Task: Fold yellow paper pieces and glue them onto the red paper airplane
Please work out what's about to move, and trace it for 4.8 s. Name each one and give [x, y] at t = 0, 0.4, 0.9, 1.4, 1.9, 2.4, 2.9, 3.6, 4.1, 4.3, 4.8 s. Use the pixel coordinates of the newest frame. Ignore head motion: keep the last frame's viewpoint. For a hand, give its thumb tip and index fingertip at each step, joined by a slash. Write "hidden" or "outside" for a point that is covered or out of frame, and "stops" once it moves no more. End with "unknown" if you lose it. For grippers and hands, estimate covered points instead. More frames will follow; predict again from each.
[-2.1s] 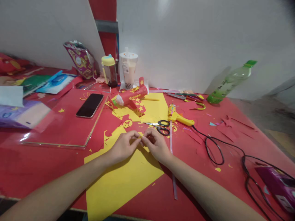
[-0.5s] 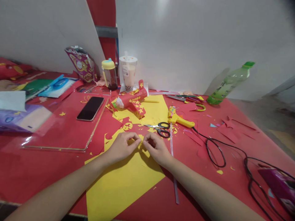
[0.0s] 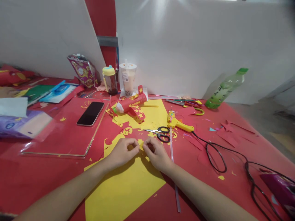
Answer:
right hand: [144, 145]/[145, 149] [144, 144]/[146, 148] [144, 143]/[145, 146] [146, 142]/[143, 139] [145, 146]/[139, 140] [145, 144]/[144, 144] [145, 145]/[142, 146] [145, 147]/[142, 148] [144, 151]/[140, 152] stops

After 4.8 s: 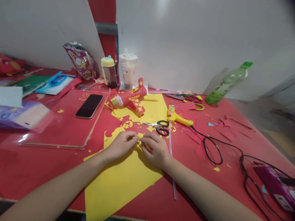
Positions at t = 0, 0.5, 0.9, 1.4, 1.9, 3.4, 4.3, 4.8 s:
left hand: [139, 137]/[133, 144] [140, 138]/[137, 147] [140, 139]/[134, 147] [140, 141]/[135, 149] [140, 138]/[136, 146] [142, 142]/[138, 148] [140, 138]/[138, 144] [141, 135]/[139, 138]
right hand: [144, 142]/[140, 143] [139, 140]/[144, 147] [141, 141]/[144, 146] [143, 142]/[145, 147] [142, 140]/[145, 146] [145, 140]/[148, 147] [142, 138]/[143, 140] [148, 137]/[142, 138]

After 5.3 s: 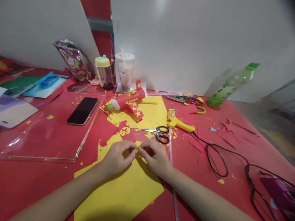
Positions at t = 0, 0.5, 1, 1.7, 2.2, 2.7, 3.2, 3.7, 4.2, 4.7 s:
left hand: [134, 150]/[136, 153] [135, 148]/[135, 154] [136, 145]/[137, 144] [135, 147]/[135, 151] [140, 149]/[138, 150] [139, 150]/[139, 151] [137, 149]/[138, 150] [136, 150]/[138, 150] [138, 149]/[139, 150] [134, 152]/[135, 154]

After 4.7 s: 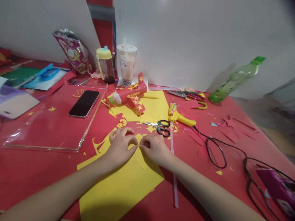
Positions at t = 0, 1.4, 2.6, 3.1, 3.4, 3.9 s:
small yellow paper piece: [139, 144] [138, 147] [140, 154] [139, 154] [139, 151] [139, 149]
left hand: [136, 144]/[136, 146] [136, 145]/[136, 148] [137, 153]/[140, 155] [135, 156]/[138, 157] [134, 155]/[139, 154] [136, 148]/[134, 152]
right hand: [142, 145]/[141, 148] [142, 147]/[142, 149] [145, 162]/[144, 166] [151, 168]/[145, 165] [150, 165]/[143, 159] [146, 161]/[145, 161]

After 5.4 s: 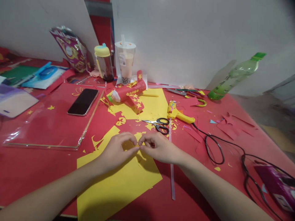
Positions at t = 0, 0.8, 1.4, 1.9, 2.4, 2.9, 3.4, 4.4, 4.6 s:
small yellow paper piece: [139, 145] [137, 143] [138, 145] [139, 152] [139, 153] [138, 148] [138, 145] [139, 149] [139, 150]
left hand: [139, 146]/[137, 148] [137, 143]/[136, 146] [137, 144]/[135, 148] [138, 151]/[136, 154] [140, 154]/[137, 156] [140, 150]/[137, 153] [139, 142]/[133, 149] [140, 144]/[136, 152] [140, 145]/[137, 151]
right hand: [143, 147]/[140, 150] [140, 144]/[138, 144] [140, 142]/[140, 148] [138, 150]/[140, 152] [137, 153]/[140, 157] [139, 149]/[143, 152] [136, 143]/[141, 148] [137, 146]/[144, 150] [136, 149]/[145, 151]

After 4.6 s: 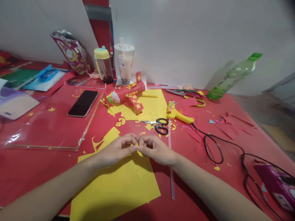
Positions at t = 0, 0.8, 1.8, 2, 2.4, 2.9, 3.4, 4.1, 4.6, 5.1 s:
small yellow paper piece: [139, 150] [137, 145] [138, 147] [136, 142] stops
left hand: [140, 146]/[136, 152] [137, 140]/[133, 147] [137, 143]/[134, 150] [134, 138]/[133, 145] [134, 138]/[133, 144] stops
right hand: [135, 149]/[144, 151] [137, 143]/[142, 148] [137, 148]/[145, 152] [137, 141]/[139, 144] [135, 140]/[139, 142] [137, 139]/[139, 143] [134, 143]/[137, 143] [135, 141]/[138, 143] stops

